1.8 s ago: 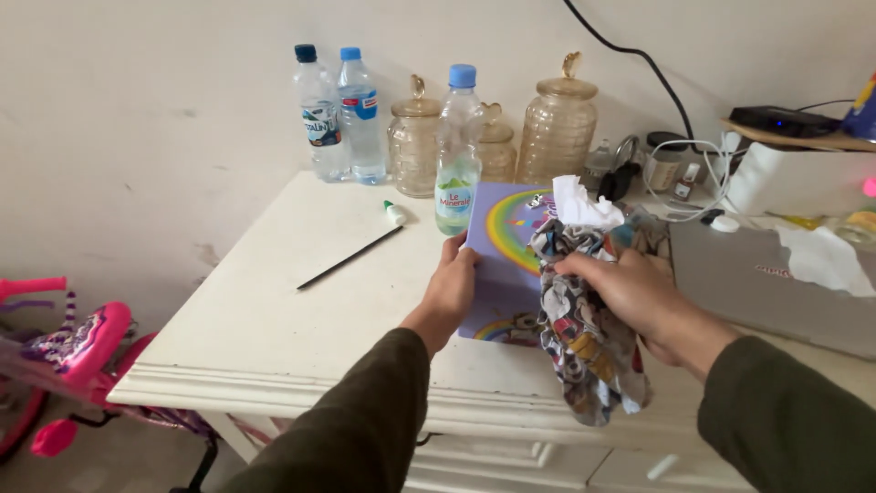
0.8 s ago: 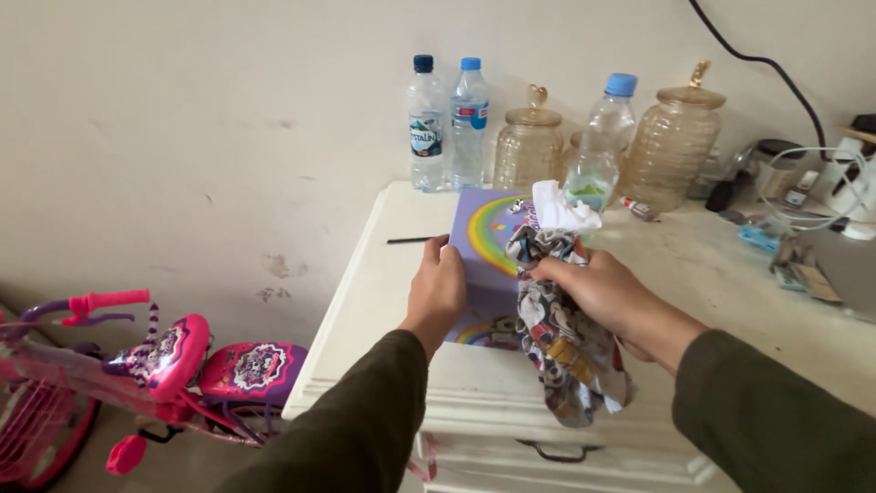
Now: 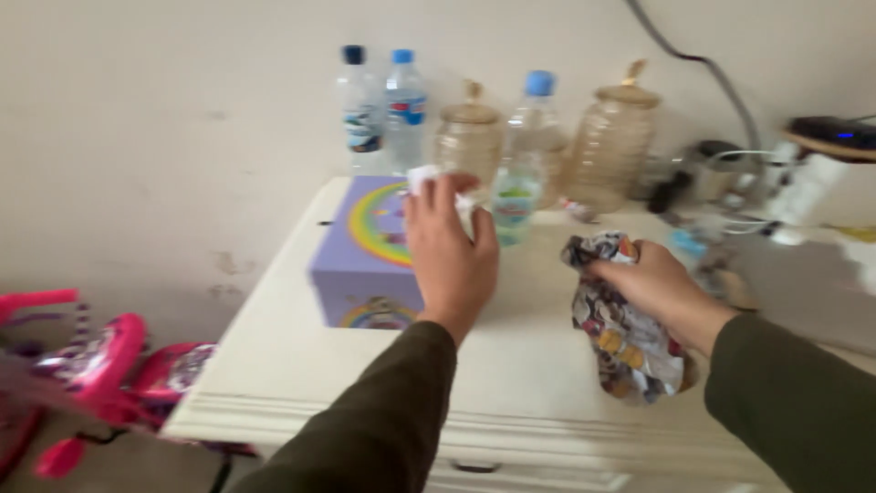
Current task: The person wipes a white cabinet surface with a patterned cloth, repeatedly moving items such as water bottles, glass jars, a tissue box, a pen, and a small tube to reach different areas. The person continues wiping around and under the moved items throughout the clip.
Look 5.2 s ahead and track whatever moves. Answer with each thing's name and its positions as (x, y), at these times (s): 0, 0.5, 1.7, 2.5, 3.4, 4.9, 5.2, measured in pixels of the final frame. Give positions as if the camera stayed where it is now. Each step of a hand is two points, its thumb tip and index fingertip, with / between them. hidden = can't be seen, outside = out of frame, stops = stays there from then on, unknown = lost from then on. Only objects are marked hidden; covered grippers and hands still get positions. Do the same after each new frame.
patterned cloth: (623, 326) (680, 330) (680, 314) stops
small white and red tube: (578, 210) (578, 210) (699, 196) (700, 200) (705, 194) stops
bunch of banknotes and blue packets: (712, 267) (712, 267) (712, 267) (712, 267) (731, 260) (847, 250) (874, 272)
left hand: (475, 213)/(471, 186) (627, 247)/(627, 226) (702, 208)/(691, 193) (719, 243)/(705, 219) (690, 241)/(685, 237) (702, 222)/(703, 214) (707, 222)/(704, 206)
right hand: (593, 266)/(591, 272) (675, 293)/(663, 251) (707, 194)/(706, 206) (704, 206)/(714, 201) (739, 273)/(748, 281) (839, 238)/(834, 239) outside

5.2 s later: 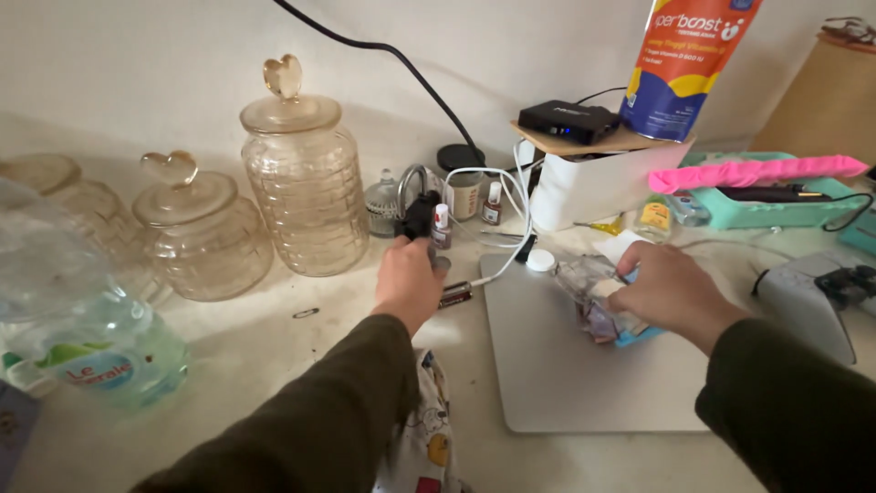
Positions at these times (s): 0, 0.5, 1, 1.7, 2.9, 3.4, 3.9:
patterned cloth: (427, 431) (427, 431) (443, 417) (464, 374) stops
small safety pin: (305, 312) (305, 312) hidden hidden (425, 151) hidden hidden
left hand: (439, 271)/(432, 249) (436, 256)/(426, 250) (292, 294)/(283, 307) (243, 358)/(216, 365) (403, 171)/(394, 175) (401, 171)/(410, 176) (400, 159)/(402, 173)
right hand: (611, 307)/(627, 280) (595, 285)/(614, 252) (386, 406)/(376, 364) (318, 335)/(319, 340) (431, 162)/(429, 164) (405, 149)/(400, 168) (406, 163)/(396, 184)

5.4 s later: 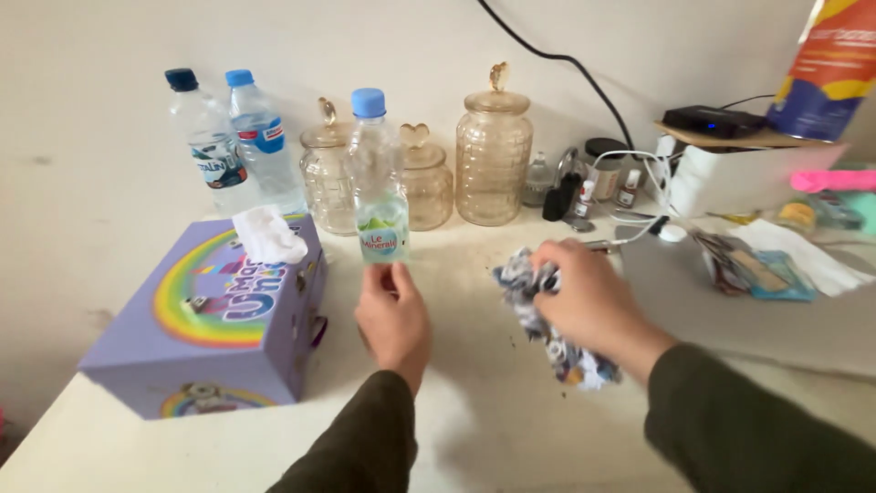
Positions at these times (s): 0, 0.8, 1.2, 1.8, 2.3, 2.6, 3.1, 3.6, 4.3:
patterned cloth: (554, 322) (539, 323) (577, 313) (613, 354) (612, 347) (572, 344) (513, 301) (484, 250) (585, 309)
Le Minerale bottle with green label: (378, 185) (393, 175) (446, 205) (416, 404) (419, 389) (405, 258) (358, 189) (364, 173) (372, 176)
left hand: (400, 261)/(398, 273) (405, 186)/(350, 159) (456, 212)/(416, 183) (455, 408)/(418, 369) (454, 348)/(449, 331) (430, 222)/(386, 206) (385, 168)/(331, 152) (390, 173)/(334, 152) (486, 223)/(433, 192)
right hand: (540, 296)/(539, 269) (523, 294)/(517, 273) (560, 285)/(561, 261) (609, 330)/(602, 308) (611, 327)/(606, 300) (572, 320)/(556, 281) (492, 319)/(483, 275) (470, 260)/(467, 234) (564, 285)/(575, 246)

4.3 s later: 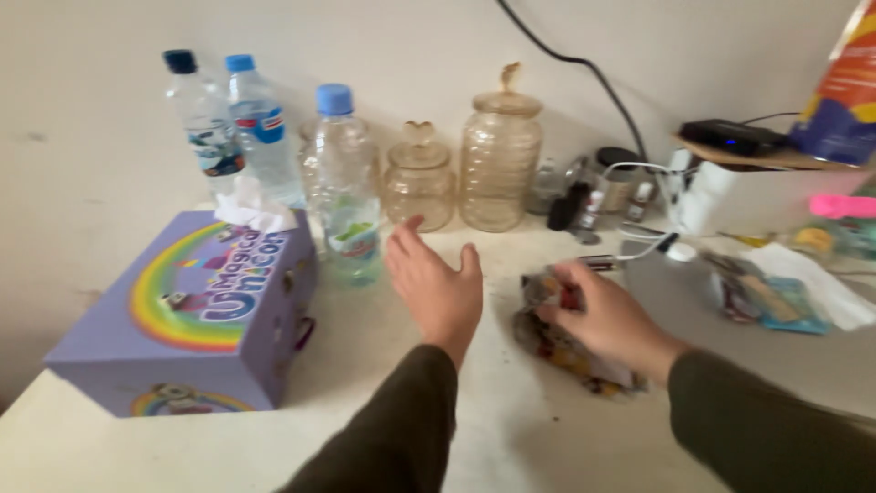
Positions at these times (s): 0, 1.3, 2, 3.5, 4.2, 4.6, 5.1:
patterned cloth: (568, 336) (577, 323) (577, 323) (510, 247) (487, 219) (495, 236) (494, 224)
tall amber glass jar with heart lid: (500, 162) (515, 161) (448, 195) (434, 202) stops
left hand: (465, 248)/(412, 216) (511, 174)/(471, 155) (452, 208)/(402, 198) (471, 248)/(398, 244) (473, 243)/(394, 244) stops
right hand: (545, 314)/(560, 272) (520, 199)/(539, 172) (465, 228)/(474, 185) (505, 267)/(485, 247) (476, 224)/(465, 212) (482, 255)/(463, 236) (484, 228)/(472, 214)

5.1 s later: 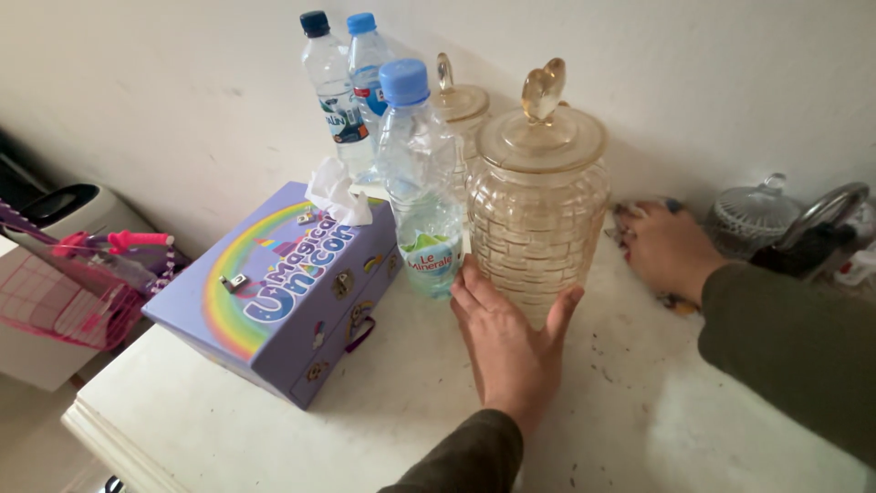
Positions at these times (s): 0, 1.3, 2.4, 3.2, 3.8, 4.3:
patterned cloth: (650, 244) (639, 251) (669, 328) (666, 446) (664, 470) (675, 449)
tall amber glass jar with heart lid: (537, 216) (531, 211) (544, 212) (655, 192) (656, 181) (656, 181)
left hand: (578, 291)/(466, 258) (577, 294)/(464, 258) (589, 302)/(477, 257) (642, 296)/(576, 225) (642, 261)/(607, 266) (599, 304)/(581, 297)
right hand: (629, 247)/(619, 221) (602, 257)/(595, 238) (641, 349)/(624, 309) (604, 452)/(612, 395) (597, 459)/(611, 411) (620, 444)/(625, 396)

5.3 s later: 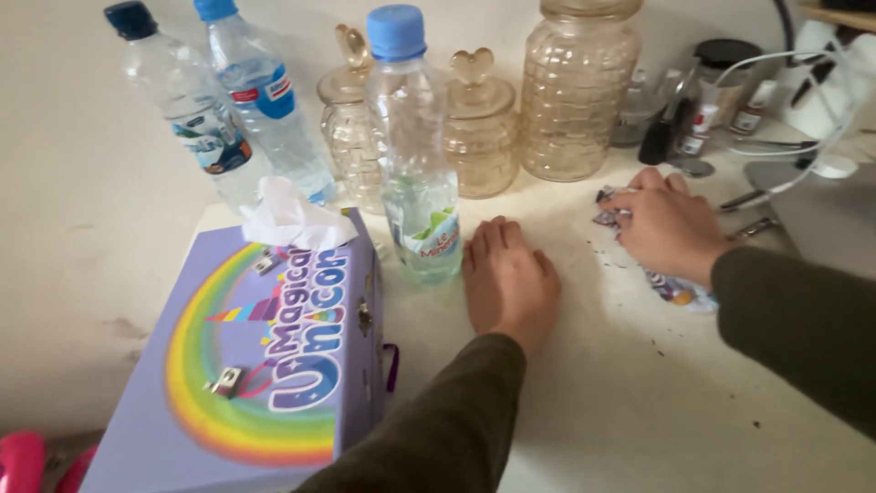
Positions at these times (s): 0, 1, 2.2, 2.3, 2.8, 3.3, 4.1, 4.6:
purple unicorn tissue box: (246, 356) (246, 356) (246, 356) (246, 356) (246, 356) (246, 356) (250, 399) (219, 382)
patterned cloth: (654, 253) (655, 272) (533, 245) (548, 283) outside outside outside outside
left hand: (538, 255)/(513, 228) (538, 256)/(514, 226) (460, 259)/(468, 256) (458, 251)/(468, 252) (533, 340)/(526, 323) outside/(446, 478) (476, 390)/(392, 346) (470, 479)/(450, 395)
right hand: (621, 228)/(604, 211) (627, 248)/(605, 233) (484, 258)/(474, 232) (497, 280)/(489, 263) outside/(868, 472) outside outside outside

